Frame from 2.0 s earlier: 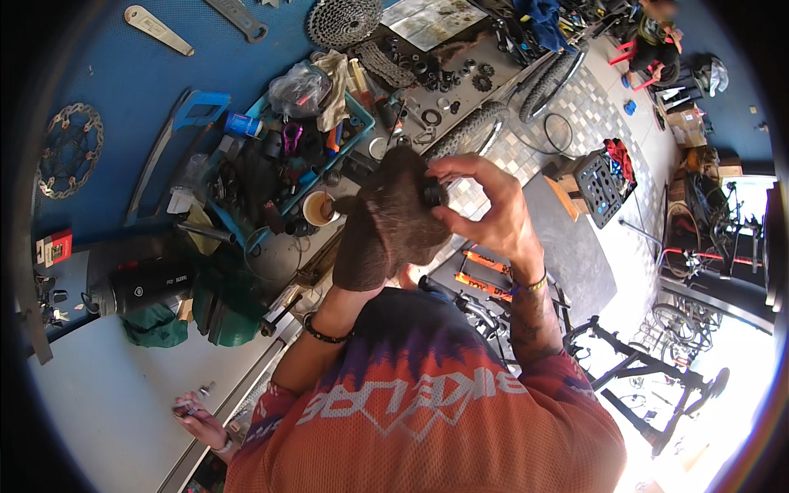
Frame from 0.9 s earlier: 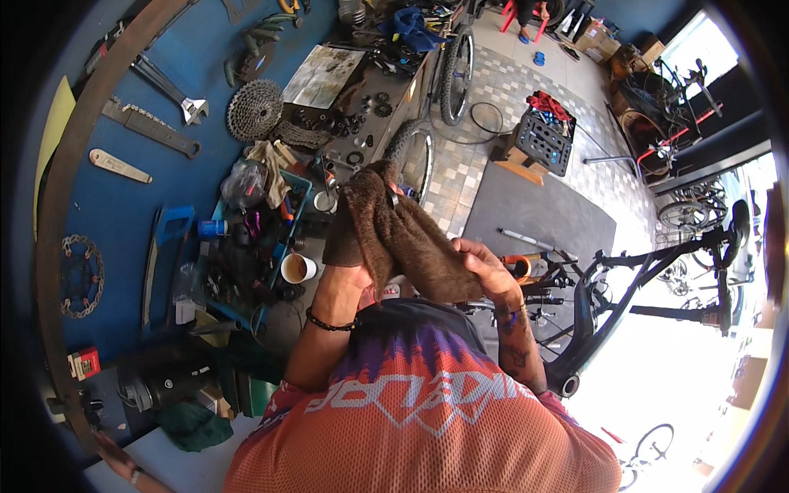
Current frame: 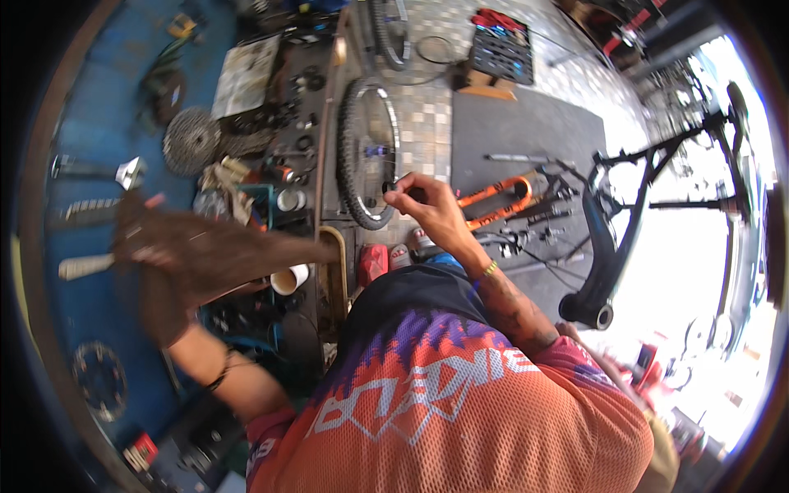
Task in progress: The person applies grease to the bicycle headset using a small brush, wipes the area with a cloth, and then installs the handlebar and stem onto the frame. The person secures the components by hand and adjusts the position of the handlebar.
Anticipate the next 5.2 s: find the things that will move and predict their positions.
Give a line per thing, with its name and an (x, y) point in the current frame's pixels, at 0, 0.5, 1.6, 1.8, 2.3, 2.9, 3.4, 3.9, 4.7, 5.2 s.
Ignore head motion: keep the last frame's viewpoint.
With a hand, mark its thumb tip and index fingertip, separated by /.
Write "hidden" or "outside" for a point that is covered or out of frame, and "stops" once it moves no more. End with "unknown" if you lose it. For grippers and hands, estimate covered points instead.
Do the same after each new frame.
red cloth: (496, 20) (496, 20) (496, 20) (496, 20) (496, 20) (496, 20) (496, 20) (503, 28) outside (512, 13)
small black headset spacer: (388, 189) (472, 227) hidden hidden hidden hidden hidden hidden hidden hidden
black bicycle handlebar: (524, 234) (524, 234) (527, 241) (519, 244) (523, 258) stops
left hand: (159, 228)/(154, 203) (215, 213)/(222, 207) (436, 234)/(430, 230) (428, 256)/(417, 249) (498, 182)/(496, 182) (465, 56)/(462, 57) (486, 33)/(487, 32) (488, 33)/(490, 33) outside (491, 5)/outside
right hand: (394, 196)/(402, 202) (474, 221)/(471, 230) (509, 226)/(497, 228) (490, 255)/(482, 258) (453, 321)/(443, 319) (478, 241)/(460, 247) (509, 178)/(490, 187) (584, 156)/(578, 165) (581, 52)/(577, 57) outside

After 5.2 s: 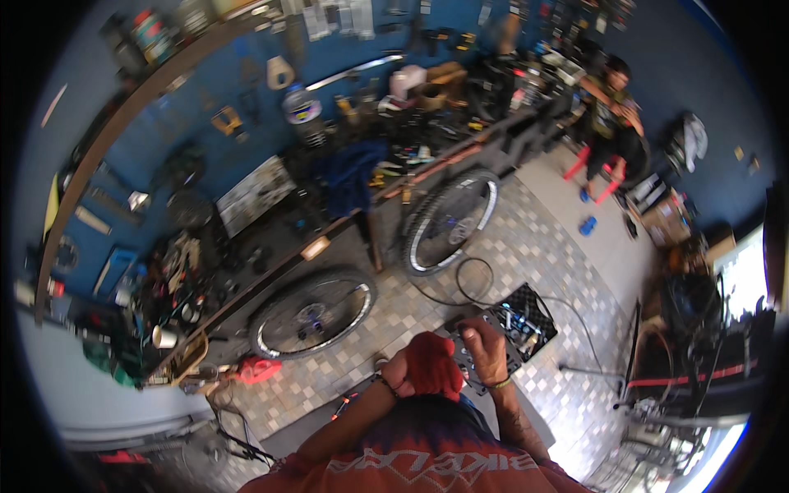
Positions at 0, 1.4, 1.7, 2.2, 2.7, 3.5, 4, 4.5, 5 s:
red cloth: (432, 365) (207, 354) (198, 396) (211, 414) (217, 410) (219, 421) (255, 483) outside outside
left hand: (424, 339)/(450, 342) (197, 401)/(183, 387) (200, 414)/(191, 394) (204, 410)/(203, 408) (213, 407)/(214, 407) (221, 417)/(222, 420) outside outside outside
right hand: (465, 331)/(463, 327) (208, 262)/(204, 285) (198, 377)/(186, 373) (206, 392)/(192, 391) (214, 393)/(205, 390) (222, 408)/(216, 407) (228, 448)/(231, 451) outside outside

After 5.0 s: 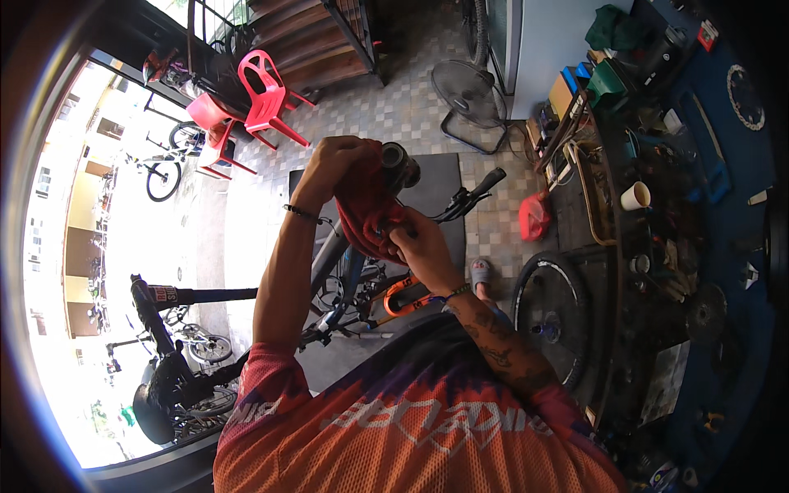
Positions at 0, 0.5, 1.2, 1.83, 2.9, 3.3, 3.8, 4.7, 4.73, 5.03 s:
red cloth: (367, 207) (331, 220) (443, 317) (495, 376) (536, 385) (536, 375) (553, 375) (363, 251) (360, 243) (337, 223)
black bicycle frame: (323, 265) (323, 265) (323, 265) (323, 265) (323, 265) (323, 265) (323, 265) (323, 265) (323, 265) (296, 277)
left hand: (370, 148)/(372, 154) (318, 193)/(318, 180) (449, 308)/(450, 293) (516, 361)/(505, 358) (542, 358)/(546, 359) (539, 363)/(547, 350) (558, 359)/(565, 358) (329, 235)/(330, 235) (324, 227)/(323, 228) (304, 213)/(305, 218)
right hand: (390, 231)/(384, 225) (384, 229)/(379, 226) (457, 299)/(455, 285) (520, 369)/(528, 359) (594, 371)/(594, 367) (625, 355)/(627, 355) (568, 361)/(560, 347) (436, 216)/(449, 172) (417, 209)/(433, 161) (368, 208)/(385, 143)

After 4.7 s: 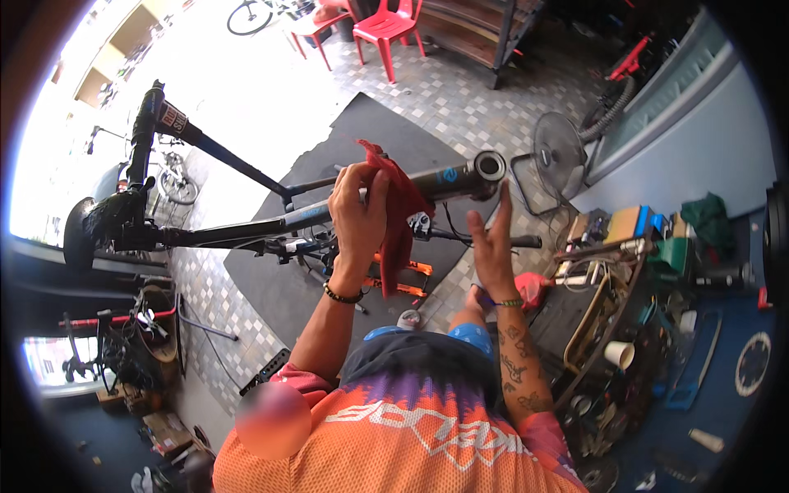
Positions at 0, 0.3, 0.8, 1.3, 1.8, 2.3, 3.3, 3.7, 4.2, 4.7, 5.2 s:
red cloth: (397, 212) (386, 175) (366, 154) (359, 146) (350, 172) (352, 172) (349, 176) (341, 175) (342, 182) (468, 75) (517, 125)
black bicycle frame: (308, 218) (306, 202) (282, 187) (308, 170) stops
left hand: (376, 172)/(374, 172) (365, 142)/(360, 147) (326, 107)/(326, 115) (316, 113)/(314, 118) (297, 135)/(296, 136) (293, 129)/(290, 134) (285, 135)/(277, 137) (278, 135)/(269, 135) (279, 146)/(272, 145) (467, 79)/(445, 71) (482, 117)/(446, 98)
right hand: (467, 224)/(508, 193) (427, 187)/(481, 143) (403, 127)/(438, 85) (569, 155)/(569, 150) (592, 187)/(593, 185) (581, 200)/(583, 199) (595, 209)/(597, 211) (584, 199)/(587, 200) (580, 207)/(582, 209) (527, 84)/(507, 77) (538, 106)/(518, 110)

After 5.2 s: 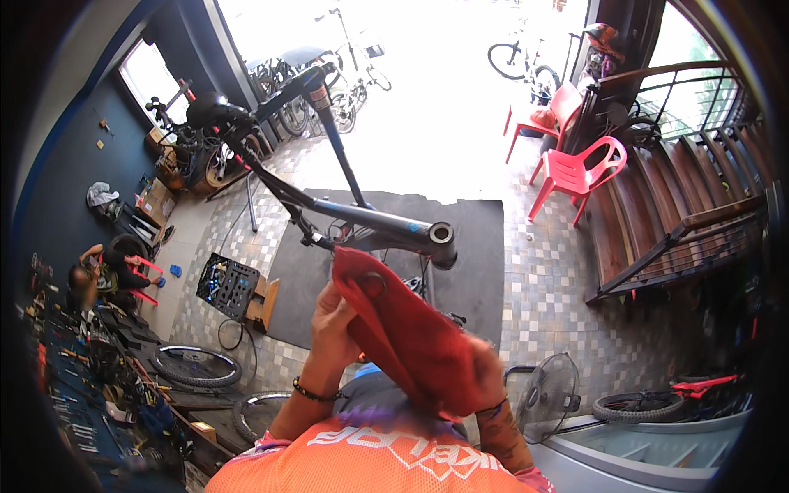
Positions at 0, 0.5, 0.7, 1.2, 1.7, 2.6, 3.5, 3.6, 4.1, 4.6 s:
red cloth: (404, 333) (348, 301) (346, 302) (352, 339) (358, 439) (291, 336) (279, 383) (281, 385) (280, 417) (264, 431)
thin metal headset ring: (375, 283) (344, 264) (332, 265) (358, 310) hidden hidden hidden hidden hidden hidden
left hand: (354, 298)/(363, 267) (319, 271)/(337, 250) (316, 264)/(338, 255) (344, 298)/(366, 302) (350, 423)/(359, 424) (285, 334)/(293, 325) (282, 377)/(287, 379) (284, 383)/(289, 383) (296, 428)/(294, 422) (272, 444)/(269, 435)
right hand: (464, 346)/(454, 332) (373, 344)/(384, 326) (406, 347)/(396, 331) (357, 389)/(376, 378) (357, 443)/(385, 436) (297, 344)/(305, 345) (282, 392)/(288, 393) (282, 399)/(288, 399) (279, 430)/(288, 444) (259, 430)/(268, 449)

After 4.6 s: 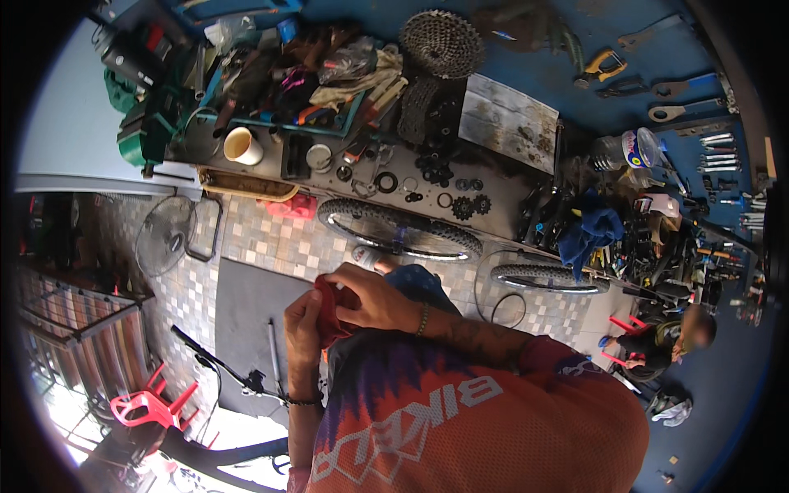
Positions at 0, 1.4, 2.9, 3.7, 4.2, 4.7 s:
red cloth: (330, 308) (283, 321) (274, 421) (248, 441) (249, 424) (236, 422)
wide black headset ring: (386, 182) (385, 183) (231, 457) hidden hidden hidden
left hand: (316, 290)/(333, 296) (239, 330)/(249, 291) (245, 449)/(237, 442) (258, 446)/(243, 447) (261, 425)/(252, 423) (245, 426)/(237, 424)
right hand: (338, 310)/(327, 279) (393, 193)/(394, 187) (320, 378)/(305, 366) (239, 430)/(238, 422) (243, 414)/(245, 404) (231, 408)/(228, 403)

